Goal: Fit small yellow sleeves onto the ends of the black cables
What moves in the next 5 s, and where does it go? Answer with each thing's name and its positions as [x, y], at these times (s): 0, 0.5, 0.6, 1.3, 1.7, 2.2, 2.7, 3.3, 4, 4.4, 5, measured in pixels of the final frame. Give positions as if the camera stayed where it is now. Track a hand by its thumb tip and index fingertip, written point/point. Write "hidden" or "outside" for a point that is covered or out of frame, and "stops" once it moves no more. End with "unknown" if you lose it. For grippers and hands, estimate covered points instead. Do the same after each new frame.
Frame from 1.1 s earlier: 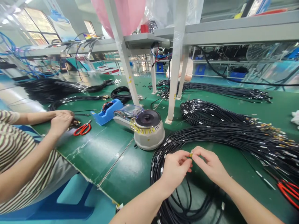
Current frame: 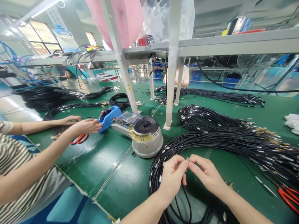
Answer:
black cable with metal connector: [186, 196] [192, 190] [191, 192] [192, 193] [192, 193] [190, 190] [192, 184] [186, 189] [208, 186] outside hidden
bunch of black cables: hidden hidden hidden hidden hidden hidden hidden hidden [223, 221] outside [182, 170]
small yellow sleeve: [188, 161] [187, 157] [187, 157] [187, 160] [189, 160] [189, 160] [189, 160] [189, 160] [221, 155] outside hidden
left hand: [188, 162]/[187, 168] [189, 163]/[185, 161] [188, 162]/[185, 162] [189, 162]/[190, 165] [190, 163]/[191, 165] [189, 162]/[191, 167] [199, 174]/[191, 170] [192, 167]/[189, 168] outside/[212, 210] outside/[211, 221] [192, 149]/[188, 147]
right hand: [189, 163]/[192, 171] [193, 157]/[189, 154] [196, 154]/[191, 153] [189, 157]/[190, 163] [190, 157]/[189, 163] [194, 158]/[185, 154] [192, 159]/[197, 168] [195, 155]/[194, 167] [224, 153]/[219, 155] [282, 215]/[275, 218] outside

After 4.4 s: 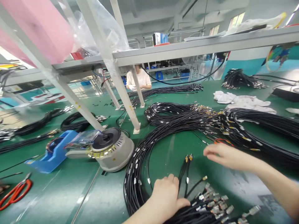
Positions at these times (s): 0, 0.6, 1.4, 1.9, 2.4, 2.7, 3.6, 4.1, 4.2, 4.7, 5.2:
bunch of black cables: [182, 187] [153, 162] [178, 181] [149, 164] [151, 155] [141, 153] [135, 158] [136, 161] [135, 160] [130, 157] [141, 151]
small yellow sleeve: hidden hidden hidden hidden hidden hidden hidden hidden hidden [115, 130] [153, 134]
left hand: [190, 201]/[178, 188] [156, 140]/[154, 140] [180, 185]/[180, 189] [149, 150]/[156, 152] [153, 150]/[157, 149] [146, 152]/[149, 148] [140, 156]/[142, 152] [138, 172]/[148, 159] unknown
right hand: [208, 156]/[206, 160] [220, 170]/[218, 174] [219, 170]/[218, 174] unknown

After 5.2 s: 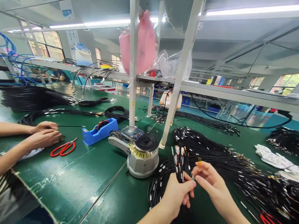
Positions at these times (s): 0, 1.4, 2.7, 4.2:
bunch of black cables: [181, 174] [184, 178] [183, 177] [191, 180]
small yellow sleeve: [199, 163] [198, 180] [195, 182] [201, 184]
left hand: [198, 179]/[193, 185] [200, 183]/[195, 182] [194, 175]/[192, 182] [202, 185]/[203, 193]
right hand: [198, 174]/[197, 164] [200, 180]/[205, 192] [196, 180]/[199, 192] [204, 181]/[199, 182]

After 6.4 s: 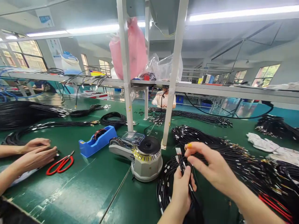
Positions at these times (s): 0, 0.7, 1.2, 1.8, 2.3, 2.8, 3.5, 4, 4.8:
bunch of black cables: [185, 174] [186, 176] [198, 178] [192, 176] [190, 175] [190, 175] [189, 175] [190, 176] [193, 178]
small yellow sleeve: [189, 146] [213, 157] [211, 158] [205, 176] [207, 165] [203, 166] [203, 176] stops
left hand: [189, 166]/[189, 171] [191, 167]/[189, 173] [210, 178]/[207, 179] [204, 174]/[202, 177] [201, 173]/[199, 176] [201, 175]/[199, 177] [201, 175]/[200, 176] [201, 177]/[201, 178] [205, 176]/[201, 181]
right hand: [188, 159]/[184, 151] [216, 168]/[211, 161] [208, 167]/[209, 162] [206, 174]/[211, 186] [207, 170]/[208, 174] [205, 175]/[204, 171] [205, 173]/[209, 186] [203, 175]/[208, 187] [204, 177]/[208, 188]

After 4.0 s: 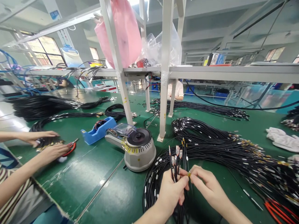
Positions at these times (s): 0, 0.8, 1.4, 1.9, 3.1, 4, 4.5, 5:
bunch of black cables: [176, 174] [177, 176] [172, 173] [174, 173] [181, 177] [179, 167] hidden hidden
small yellow sleeve: [189, 175] [190, 176] [183, 171] [187, 174] [193, 179] hidden hidden hidden
small yellow sleeve: hidden hidden hidden hidden hidden hidden [131, 152] [157, 177]
left hand: [188, 176]/[188, 176] [191, 176]/[187, 180] [184, 172]/[181, 173] [188, 175]/[184, 176] [194, 185]/[191, 187] [184, 170]/[182, 168] unknown
right hand: [191, 174]/[194, 187] [190, 176]/[193, 189] [192, 168]/[187, 170] [189, 171]/[189, 178] [193, 178]/[194, 184] unknown

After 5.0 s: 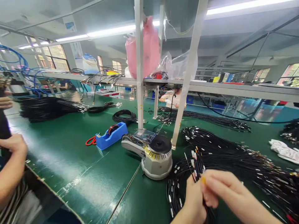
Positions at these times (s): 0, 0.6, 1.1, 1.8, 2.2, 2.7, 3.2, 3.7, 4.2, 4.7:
small yellow sleeve: [203, 180] [216, 182] [214, 179] [215, 180] [212, 179] [216, 181] [216, 181] [218, 180] [214, 179] [214, 176]
right hand: [203, 180]/[208, 201] [216, 178]/[223, 193] [214, 179]/[221, 193] [215, 179]/[219, 192] [220, 171]/[215, 175] [218, 179]/[216, 182] [215, 176]/[219, 180] [222, 172]/[215, 169] [216, 176]/[219, 183] [215, 175]/[218, 183]

